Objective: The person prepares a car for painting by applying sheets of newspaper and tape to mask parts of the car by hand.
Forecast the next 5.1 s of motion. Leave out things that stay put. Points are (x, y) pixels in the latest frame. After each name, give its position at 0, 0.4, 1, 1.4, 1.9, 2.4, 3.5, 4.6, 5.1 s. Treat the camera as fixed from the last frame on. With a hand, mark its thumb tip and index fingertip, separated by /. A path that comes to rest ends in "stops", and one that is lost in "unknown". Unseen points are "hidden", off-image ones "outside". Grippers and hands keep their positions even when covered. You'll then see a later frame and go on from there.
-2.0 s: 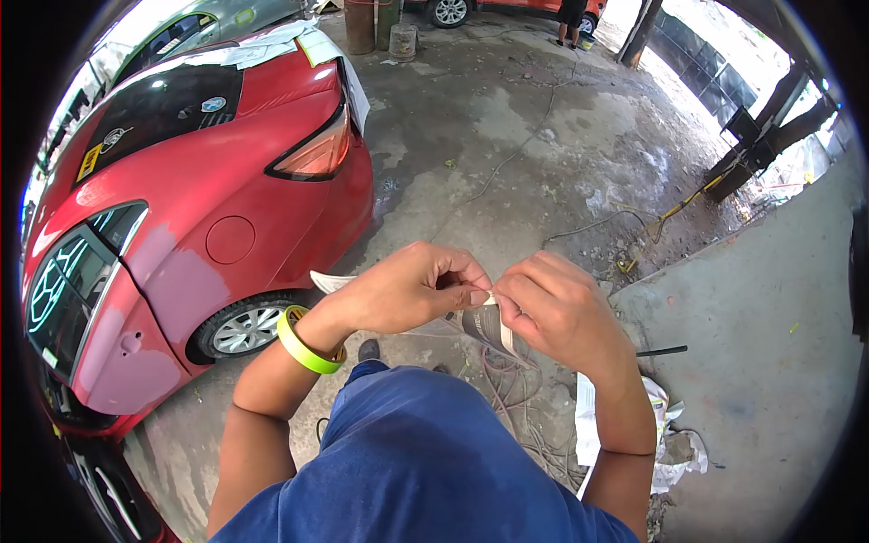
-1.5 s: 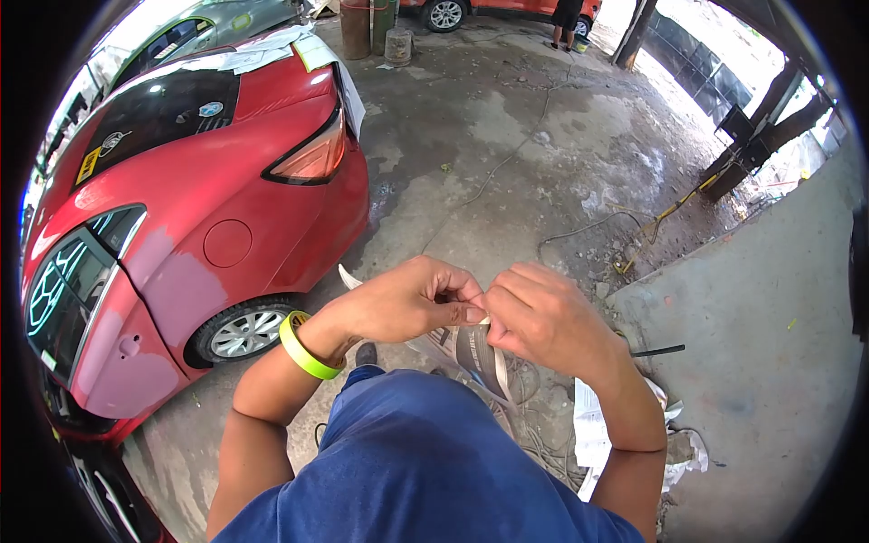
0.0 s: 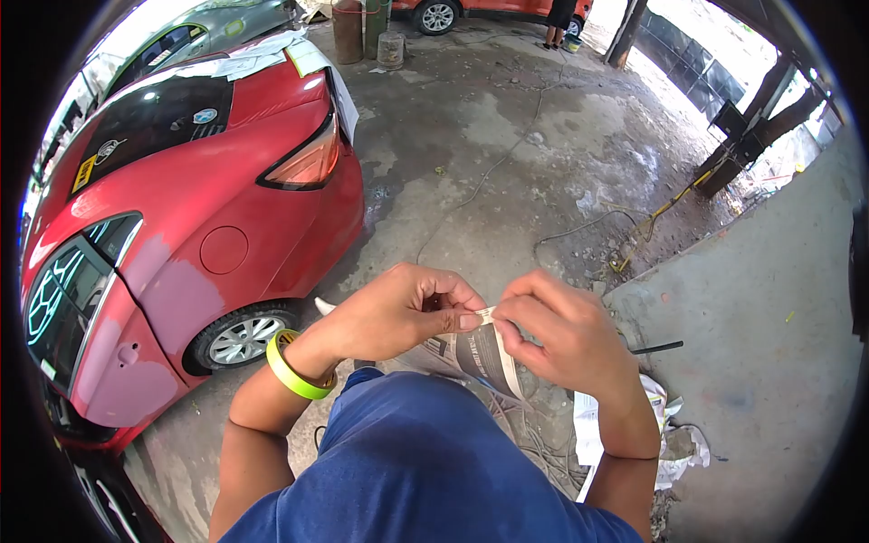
folded newspaper sheet with dark advert: (478, 356) (473, 362) (472, 376) (483, 352) (480, 336) (478, 348) (477, 347) (480, 342) (473, 332)
left hand: (475, 321)/(480, 316) (473, 332)/(478, 323) (471, 344)/(474, 336) (472, 326)/(475, 322) (472, 312)/(472, 309) (465, 309)/(466, 304) (468, 314)/(468, 312) (463, 318)/(466, 314) (464, 298)/(462, 287)
right hand: (506, 326)/(510, 317) (498, 333)/(502, 324) (488, 350)/(489, 332) (499, 323)/(497, 311) (495, 298)/(486, 308) (485, 304)/(476, 308) (488, 308)/(477, 316) (484, 309)/(477, 313) (486, 298)/(480, 301)

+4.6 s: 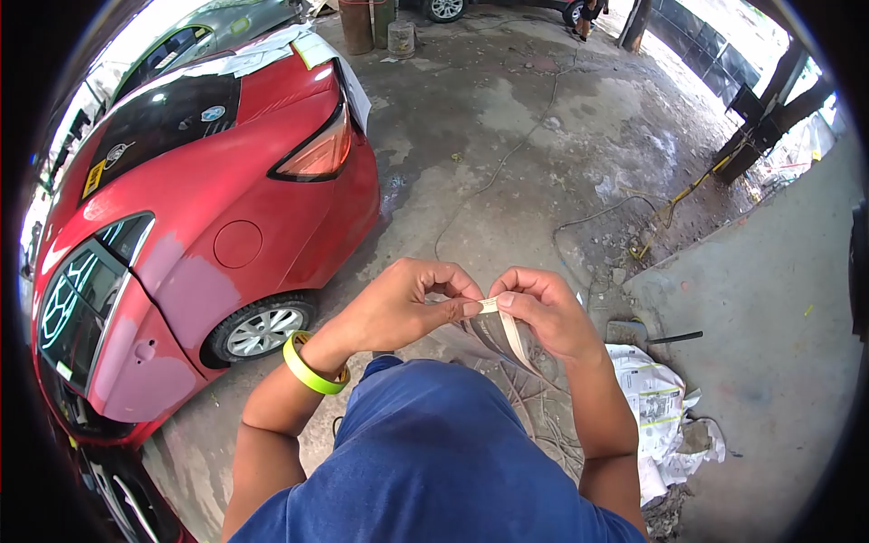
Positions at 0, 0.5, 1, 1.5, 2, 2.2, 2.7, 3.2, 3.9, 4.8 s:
left hand: (473, 310)/(478, 306) (475, 289)/(473, 277) (468, 295)/(469, 285) (465, 300)/(475, 285) (457, 311)/(464, 292) (451, 316)/(458, 298) (452, 307)/(460, 291) (458, 300)/(463, 284) (454, 297)/(462, 283) (468, 288)/(470, 276)
right hand: (496, 300)/(490, 304) (499, 288)/(493, 292) (488, 289)/(482, 287) (486, 292)/(479, 291) (480, 293)/(471, 298) (477, 296)/(470, 301) (474, 291)/(467, 294) (480, 288)/(471, 292) (476, 282)/(469, 285) (487, 281)/(483, 279)

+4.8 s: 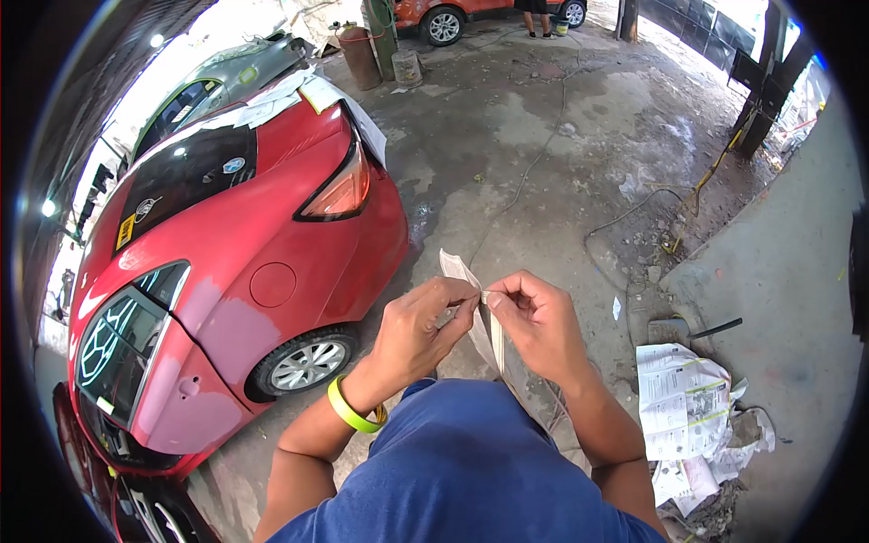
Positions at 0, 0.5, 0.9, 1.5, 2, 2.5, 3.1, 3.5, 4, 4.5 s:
folded newspaper sheet with dark advert: (489, 337) (494, 347) (492, 341) (493, 352) (491, 360) (491, 343) (490, 342) (491, 339) (486, 347) (484, 357)
left hand: (472, 307)/(472, 295) (471, 312)/(468, 303) (480, 307)/(473, 299) (488, 325)/(484, 301) (482, 334)/(479, 325) (471, 329)/(470, 320) (471, 321)/(471, 318) (468, 323)/(469, 317) (472, 326)/(477, 322) (478, 335)/(482, 330)
right hand: (490, 298)/(487, 296) (490, 305)/(488, 302) (494, 297)/(486, 298) (501, 307)/(488, 306) (494, 318)/(493, 322) (481, 314)/(478, 320) (485, 309)/(480, 316) (482, 309)/(479, 314) (492, 317)/(487, 304) (497, 341)/(489, 323)

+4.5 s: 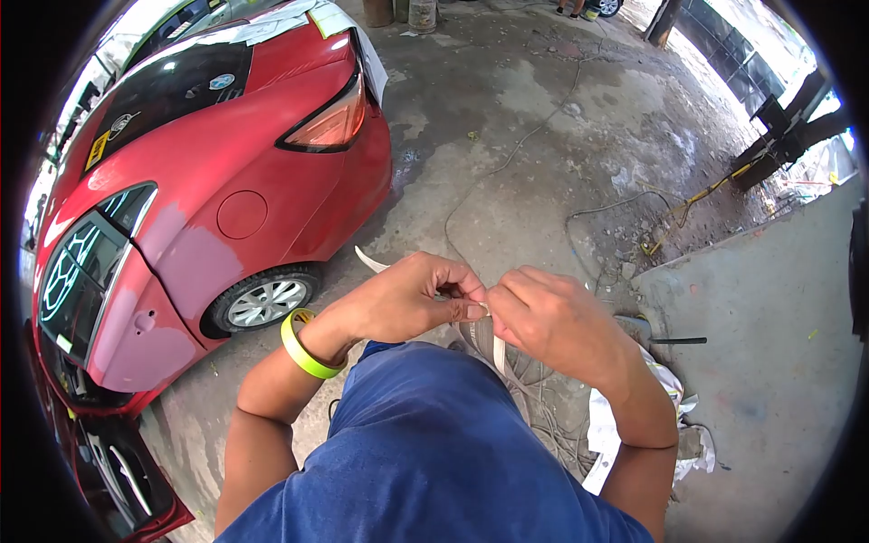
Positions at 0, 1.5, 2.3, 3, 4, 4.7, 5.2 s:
folded newspaper sheet with dark advert: (482, 339) (490, 347) (484, 357) (503, 291) (505, 295) (483, 296) (510, 296)
left hand: (480, 314)/(483, 307) (480, 325)/(484, 321) (475, 327)/(479, 324) (488, 316)/(493, 305) (482, 328)/(493, 319) (474, 332)/(485, 322) (480, 322)/(487, 315)
right hand: (499, 324)/(496, 303) (513, 313)/(513, 303) (495, 332)/(482, 300) (505, 305)/(506, 299) (501, 319)/(505, 316) (500, 328)/(500, 325) (494, 320)/(500, 314)

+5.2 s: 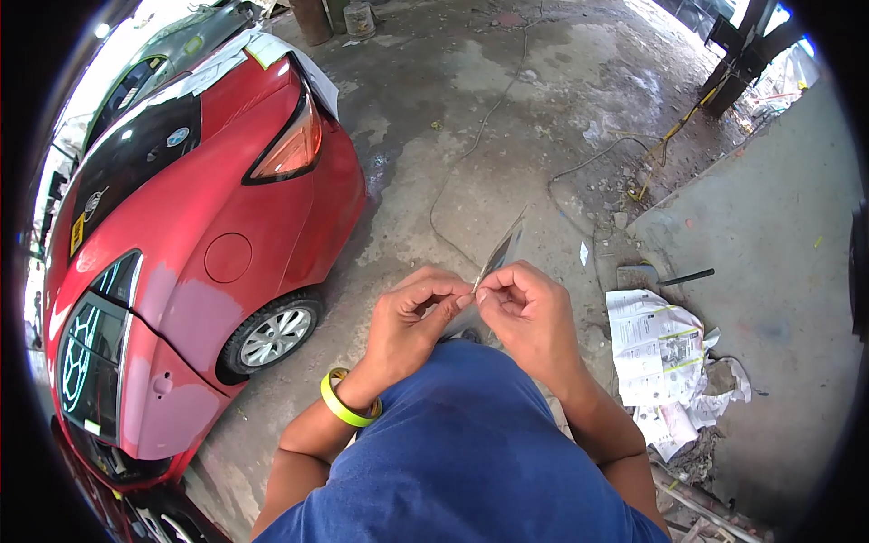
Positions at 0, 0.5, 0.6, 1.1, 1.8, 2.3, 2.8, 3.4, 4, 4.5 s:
folded newspaper sheet with dark advert: (489, 269) (476, 266) (475, 272) (446, 322) (467, 309) (465, 315) (477, 320) (493, 285) (489, 297) (486, 296)
left hand: (464, 302)/(470, 294) (457, 312)/(473, 301) (458, 313)/(471, 301) (451, 297)/(461, 290) (466, 300)/(471, 292) (478, 319)/(483, 307) (461, 337)/(480, 315) (468, 320)/(483, 301) (473, 315)/(484, 294) (469, 311)/(477, 295)
right hand: (479, 297)/(483, 289) (483, 300)/(488, 298) (479, 302)/(489, 298) (487, 290)/(477, 275) (484, 288)/(486, 290) (500, 311)/(508, 311) (510, 332)/(510, 321) (502, 315)/(514, 306) (493, 303)/(501, 299) (502, 294)/(502, 282)

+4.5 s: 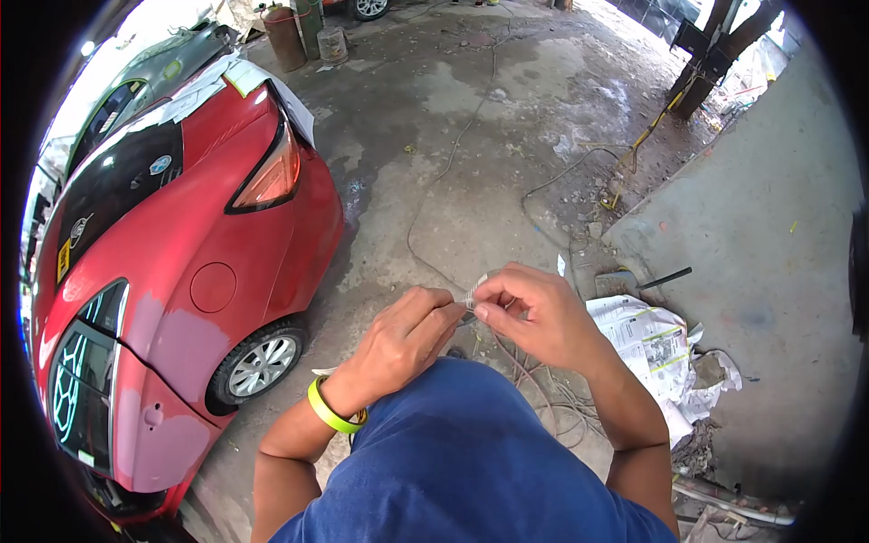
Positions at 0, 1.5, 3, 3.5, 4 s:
folded newspaper sheet with dark advert: (468, 310) (470, 374) (461, 201) (458, 221) (283, 241)
left hand: (454, 325)/(461, 309) (459, 366)/(461, 358) (371, 249)/(390, 222) (366, 237)/(383, 228) (272, 285)/(269, 258)
right hand: (484, 307)/(482, 296) (489, 349)/(494, 340) (565, 138)/(548, 135) (571, 148)/(555, 145) (264, 285)/(261, 260)

